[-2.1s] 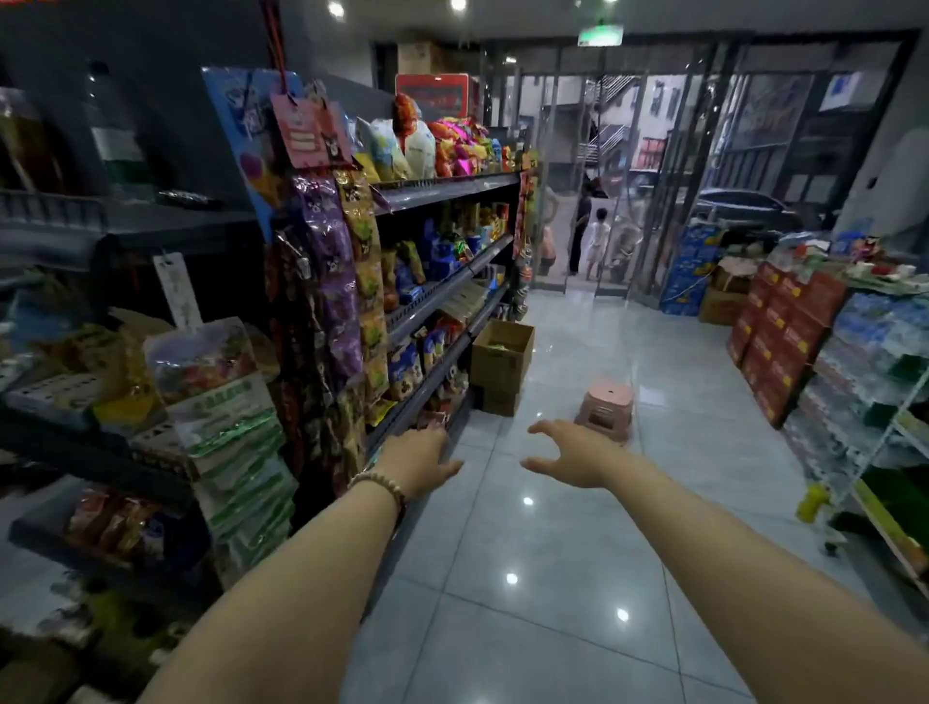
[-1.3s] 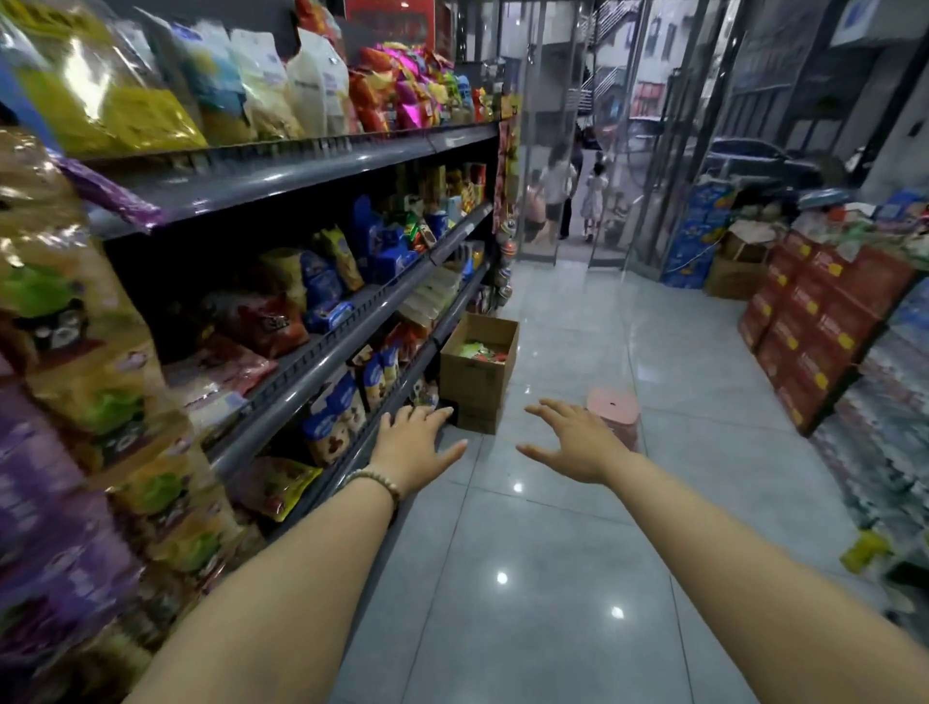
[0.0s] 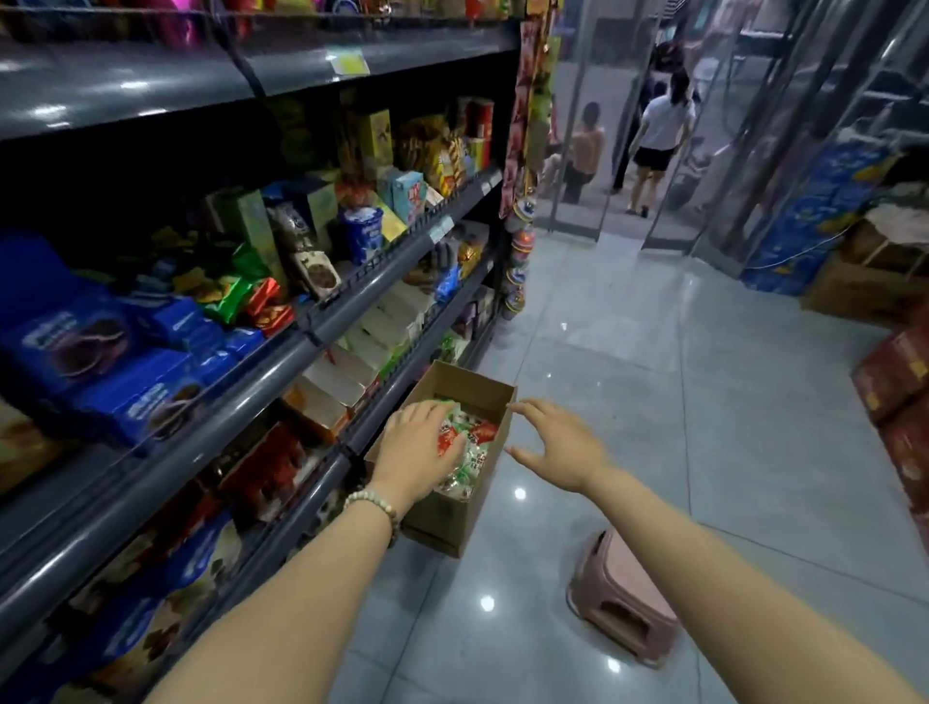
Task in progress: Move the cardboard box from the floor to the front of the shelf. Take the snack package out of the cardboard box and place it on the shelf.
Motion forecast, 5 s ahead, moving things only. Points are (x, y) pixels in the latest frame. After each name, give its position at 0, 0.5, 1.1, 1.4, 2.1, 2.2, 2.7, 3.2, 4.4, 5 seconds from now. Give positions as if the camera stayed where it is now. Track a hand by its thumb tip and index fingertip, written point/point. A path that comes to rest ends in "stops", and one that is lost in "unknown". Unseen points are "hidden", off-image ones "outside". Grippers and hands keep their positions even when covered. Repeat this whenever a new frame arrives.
red konjac snack packets: hidden (448, 430) (448, 430) (448, 430) (448, 430) (447, 436) (441, 446) (445, 427) (434, 414) (426, 377)
left hand: (465, 431)/(454, 399) (487, 336)/(453, 319) (442, 312)/(409, 314) (433, 321)/(397, 331) (434, 427)/(408, 444) (431, 435)/(405, 451) (427, 440)/(414, 448) (436, 427)/(441, 436) (432, 406)/(430, 413) (420, 373)/(418, 376)
right hand: (503, 444)/(508, 402) (512, 344)/(499, 318) (465, 306)/(451, 294) (455, 327)/(436, 312) (444, 419)/(450, 419) (440, 427)/(448, 424) (447, 452)/(439, 446) (452, 426)/(446, 428) (432, 405)/(418, 402) (427, 371)/(410, 360)

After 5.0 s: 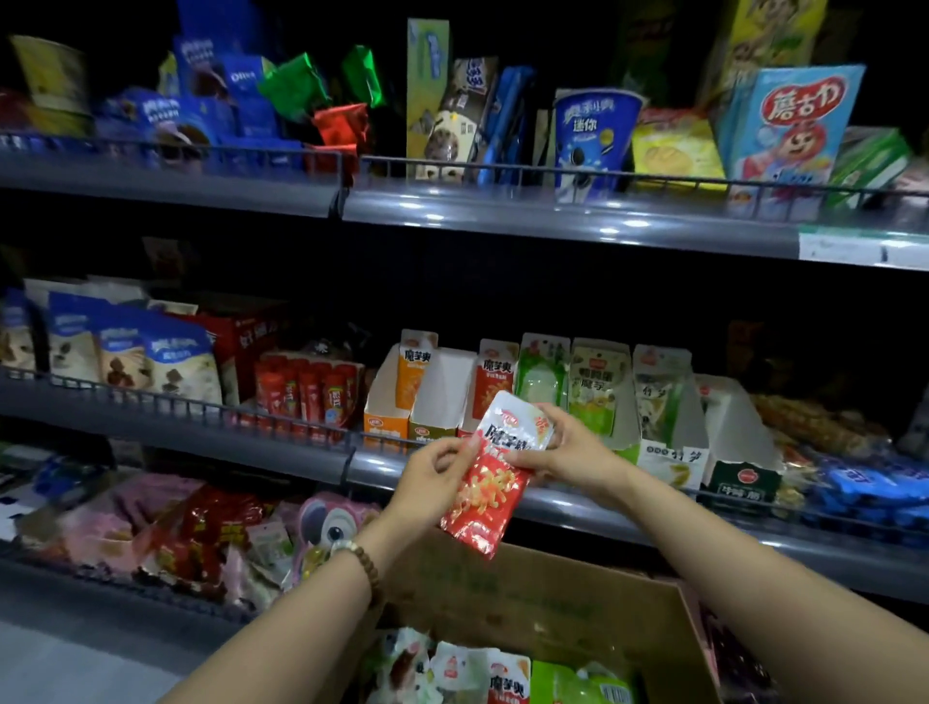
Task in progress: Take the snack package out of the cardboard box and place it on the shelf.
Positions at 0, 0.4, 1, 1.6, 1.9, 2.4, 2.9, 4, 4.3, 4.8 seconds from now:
red konjac snack packets: (496, 473) (518, 342) (495, 386) stops
clear snack packets with white tops: hidden hidden hidden hidden hidden hidden outside outside outside (531, 632)
left hand: (481, 439)/(482, 450) (463, 380)/(449, 362) (485, 406)/(476, 364) (485, 403)/(474, 364) (489, 411)/(479, 381) (481, 625)/(472, 577) outside/(470, 702) outside outside (484, 596)/(475, 584)
right hand: (508, 461)/(511, 418) (522, 332)/(531, 313) (499, 355)/(501, 343) (506, 347)/(511, 334) (523, 374)/(529, 356) (546, 631)/(548, 593) (511, 693)/outside outside outside (547, 622)/(543, 621)

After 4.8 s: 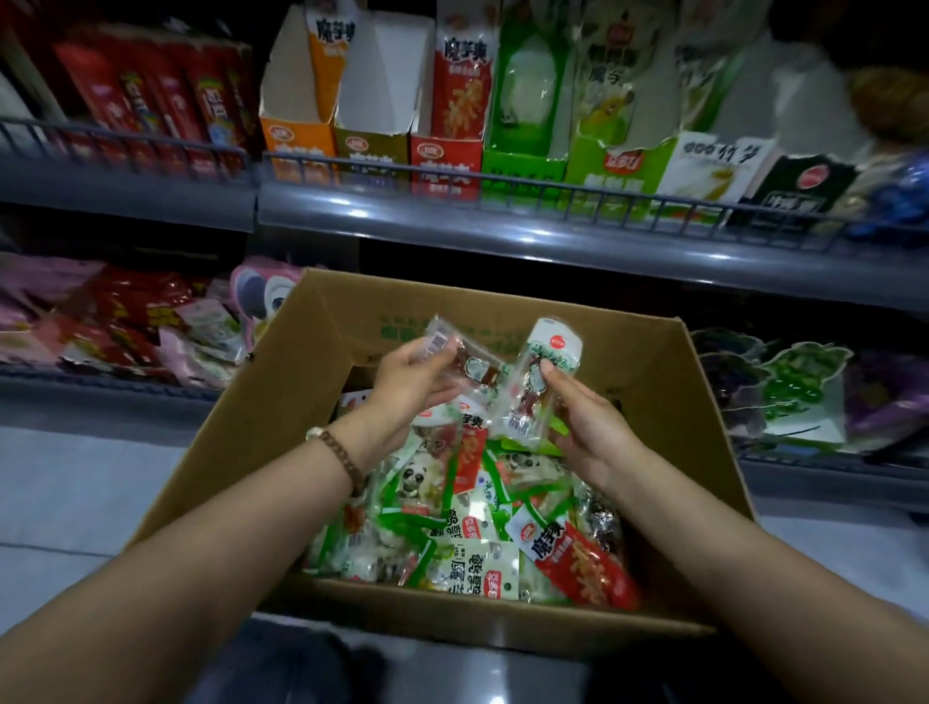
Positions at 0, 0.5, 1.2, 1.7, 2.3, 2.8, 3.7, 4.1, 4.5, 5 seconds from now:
clear snack packets with white tops: (515, 377) (622, 371) (711, 307) (886, 104) (798, 84) (755, 119) (760, 121) (794, 88) stops
left hand: (460, 347)/(448, 338) (607, 381)/(603, 376) (703, 334)/(688, 290) (769, 141)/(750, 114) (815, 155)/(783, 72) (792, 168)/(807, 51) (787, 168)/(806, 53) (826, 152)/(808, 51) (616, 311)/(557, 251) (472, 433)/(447, 403)
right hand: (537, 364)/(528, 367) (622, 352)/(628, 358) (729, 292)/(736, 220) (900, 87)/outside (799, 66)/(802, 47) (754, 103)/(752, 67) (787, 65)/(794, 32) (850, 79)/(834, 55) (685, 282)/(669, 242) (526, 424)/(550, 408)

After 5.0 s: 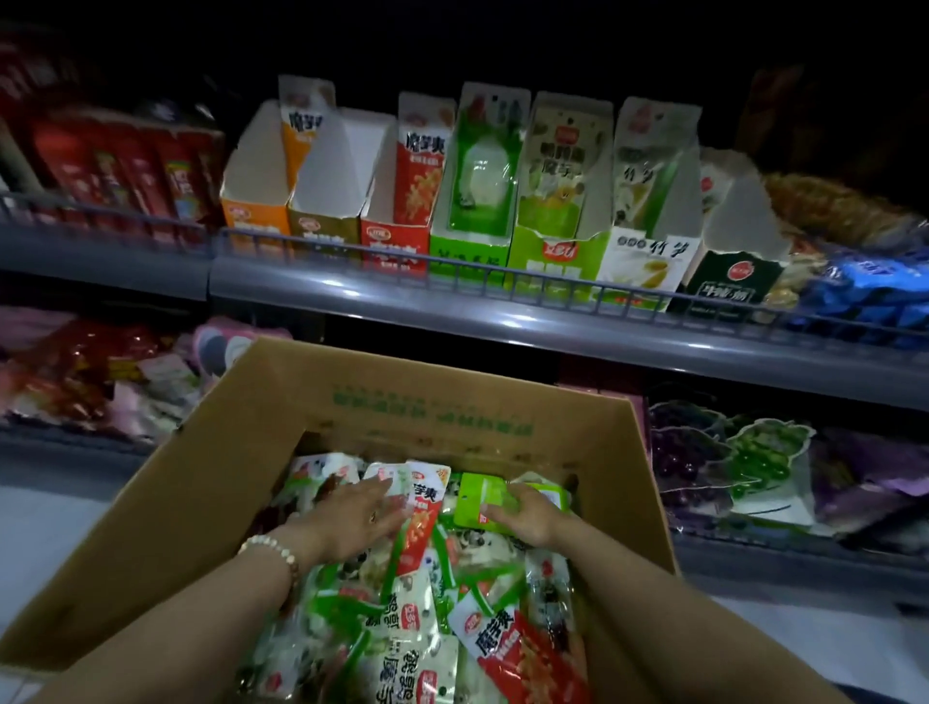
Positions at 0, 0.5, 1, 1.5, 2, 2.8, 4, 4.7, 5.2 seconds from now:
green quail egg snack packet: (505, 502) (475, 527) (457, 547) (479, 467) (558, 378) (545, 264) (558, 173) stops
panda bamboo shoot snack packet: (377, 530) (368, 543) (382, 563) (428, 453) (473, 333) (481, 273) (466, 172) (560, 153) (684, 113)
left hand: (414, 511)/(396, 475) (408, 488)/(392, 491) (404, 539)/(391, 541) (472, 459)/(469, 446) (473, 297)/(492, 288) (543, 256)/(528, 251) (481, 131)/(470, 151) (581, 99)/(562, 136) (670, 199)/(628, 144)
right hand: (476, 501)/(507, 481) (462, 530)/(485, 496) (455, 503)/(457, 520) (504, 418)/(490, 416) (576, 322)/(548, 316) (598, 212)/(581, 177) (578, 106)/(574, 109) (595, 103)/(583, 92) (728, 66)/(730, 55)

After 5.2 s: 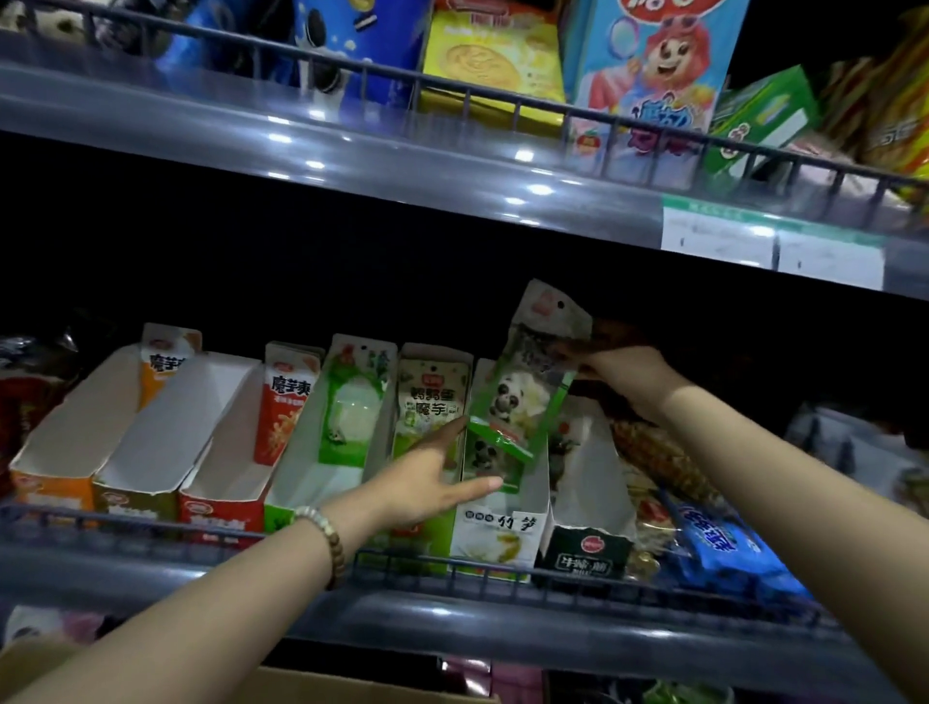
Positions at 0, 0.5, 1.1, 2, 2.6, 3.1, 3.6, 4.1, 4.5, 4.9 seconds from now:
panda bamboo shoot snack packet: (527, 380) (501, 425) (508, 414) stops
gold konjac snack packets: outside outside outside outside outside outside outside outside outside (98, 650)
left hand: (507, 481)/(477, 408) (494, 496)/(470, 419) (456, 531)/(436, 444) outside outside outside outside outside outside outside
right hand: (553, 351)/(559, 336) (517, 385)/(531, 379) (506, 442)/(523, 391) outside outside outside outside outside outside (181, 684)/(226, 580)

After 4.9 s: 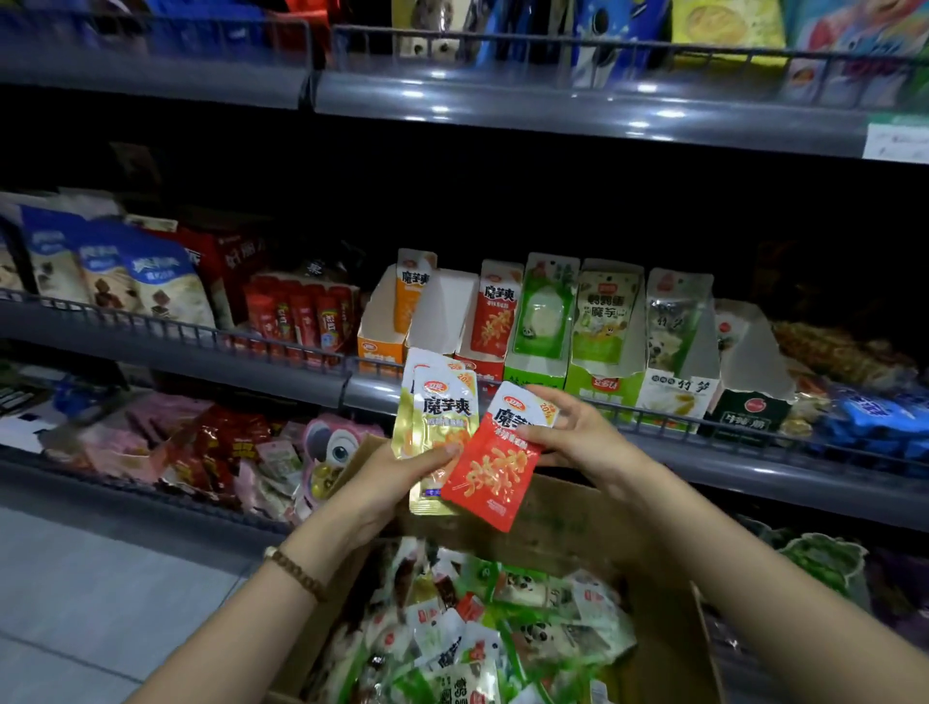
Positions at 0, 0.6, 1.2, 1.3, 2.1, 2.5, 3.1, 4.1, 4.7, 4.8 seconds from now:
single red konjac snack packet: (501, 456) (506, 277) (492, 312) stops
gold konjac snack packets: (437, 431) (403, 301) (419, 306) (420, 306) (464, 256) (454, 280) (452, 302) stops
left hand: (457, 453)/(458, 444) (410, 293)/(419, 304) (433, 311)/(434, 319) (433, 314)/(433, 319) (419, 305)/(410, 286) (420, 314)/(421, 296) (421, 313)/(418, 293) (462, 581)/(443, 535) (519, 576)/(499, 560) (525, 583)/(511, 569)
right hand: (515, 432)/(516, 392) (520, 256)/(527, 246) (504, 281)/(499, 254) (483, 250)/(486, 234) (472, 238)/(472, 219) (461, 260)/(459, 242) (456, 262)/(456, 240) (535, 594)/(543, 563) (564, 591)/(583, 643) (562, 580)/(586, 637)

